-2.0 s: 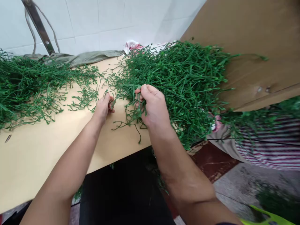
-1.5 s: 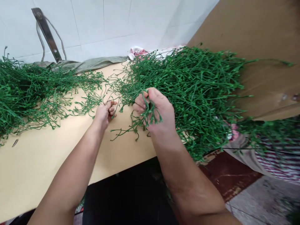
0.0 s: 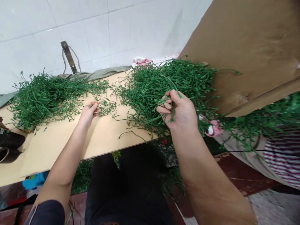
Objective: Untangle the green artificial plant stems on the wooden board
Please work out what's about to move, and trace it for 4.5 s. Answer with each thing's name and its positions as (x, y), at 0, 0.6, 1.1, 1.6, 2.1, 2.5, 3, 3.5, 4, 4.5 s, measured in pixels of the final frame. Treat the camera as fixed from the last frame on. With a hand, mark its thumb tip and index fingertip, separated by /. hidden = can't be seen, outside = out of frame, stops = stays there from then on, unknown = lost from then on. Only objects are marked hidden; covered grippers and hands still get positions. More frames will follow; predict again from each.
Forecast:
tangled bunch of green artificial stems: (170, 103) (196, 100) (232, 103) (180, 106) (164, 106) (169, 111) (165, 119) (144, 113) (146, 112) (144, 128)
loose cluster of green sprigs: (107, 108) (107, 108) (107, 108) (103, 99) (101, 105) stops
left hand: (100, 103)/(99, 104) (169, 167)/(171, 151) (134, 120)/(134, 115) (105, 107)/(104, 103) (152, 129)/(151, 126) (154, 132)/(152, 133) (153, 140)/(157, 139) (150, 123)/(143, 119) (129, 114)/(129, 112) (146, 123)/(143, 128)
right hand: (170, 89)/(169, 96) (195, 80)/(197, 87) (239, 81)/(242, 91) (190, 87)/(187, 96) (170, 93)/(167, 96) (181, 90)/(178, 96) (176, 92)/(173, 96) (148, 112)/(146, 110) (154, 114)/(152, 116) (145, 121)/(146, 121)

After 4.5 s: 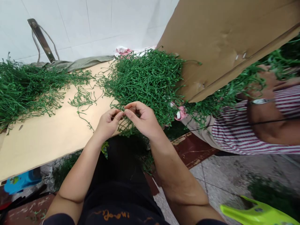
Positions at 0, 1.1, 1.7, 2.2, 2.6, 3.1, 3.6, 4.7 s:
tangled bunch of green artificial stems: (124, 117) (132, 125) (158, 123) (163, 116) (153, 118) (145, 122) (156, 126) (169, 92)
left hand: (125, 113)/(123, 117) (130, 118)/(129, 124) (151, 157)/(152, 163) (152, 156)/(153, 148) (155, 123)/(142, 107) (141, 119)/(138, 128) (157, 140)/(148, 148) (160, 154)/(146, 161)
right hand: (124, 111)/(125, 111) (126, 110)/(131, 117) (161, 91)/(162, 100) (174, 87)/(171, 98) (156, 97)/(158, 106) (144, 107)/(144, 112) (156, 96)/(153, 106) (177, 74)/(171, 85)

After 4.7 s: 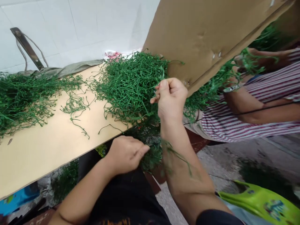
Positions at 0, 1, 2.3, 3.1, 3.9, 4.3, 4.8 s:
small tangle of green artificial stems: hidden hidden (144, 96) (125, 104) (101, 114) (96, 119) (107, 121)
left hand: (155, 157)/(144, 164) (113, 117)/(117, 130) (124, 128)/(125, 142) (121, 125)/(121, 131) (96, 119)/(99, 125) (89, 114)/(92, 115) (107, 121)/(106, 122)
right hand: (161, 77)/(158, 87) (122, 114)/(129, 116) (139, 79)/(147, 89) (117, 88)/(126, 96) (102, 103)/(94, 100) (95, 113)/(100, 118) (106, 111)/(110, 117)

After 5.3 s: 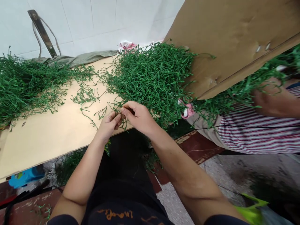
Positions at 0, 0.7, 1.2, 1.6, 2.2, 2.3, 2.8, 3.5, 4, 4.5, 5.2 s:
small tangle of green artificial stems: (122, 117) (153, 120) (145, 117) (148, 122) hidden hidden hidden hidden hidden hidden hidden
left hand: (125, 113)/(121, 119) (154, 126)/(146, 138) (142, 117)/(137, 132) (148, 126)/(141, 139) (153, 153)/(145, 163) (143, 134)/(138, 146) (139, 124)/(139, 134) (136, 130)/(136, 132) (118, 114)/(119, 110) (126, 118)/(128, 121) (126, 107)/(119, 96)
right hand: (121, 109)/(123, 113) (155, 108)/(160, 119) (156, 111)/(156, 114) (161, 98)/(162, 108) (225, 78)/(230, 93) (222, 86)/(227, 96) (196, 122)/(201, 121) (138, 115)/(138, 111) (133, 106)/(135, 98) (131, 100)/(135, 100) (152, 120)/(153, 126)

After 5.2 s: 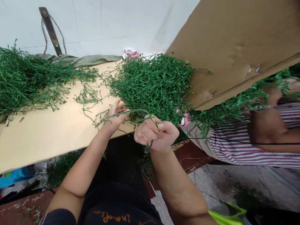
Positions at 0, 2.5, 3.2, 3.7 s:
long green artificial stem: (138, 112) (55, 201) hidden hidden
left hand: (130, 110)/(123, 99) (64, 175)/(62, 186) (92, 107)/(92, 104) (94, 109)/(94, 109)
right hand: (158, 125)/(157, 131) (145, 142)/(144, 134) (110, 121)/(107, 112) (126, 125)/(128, 128)

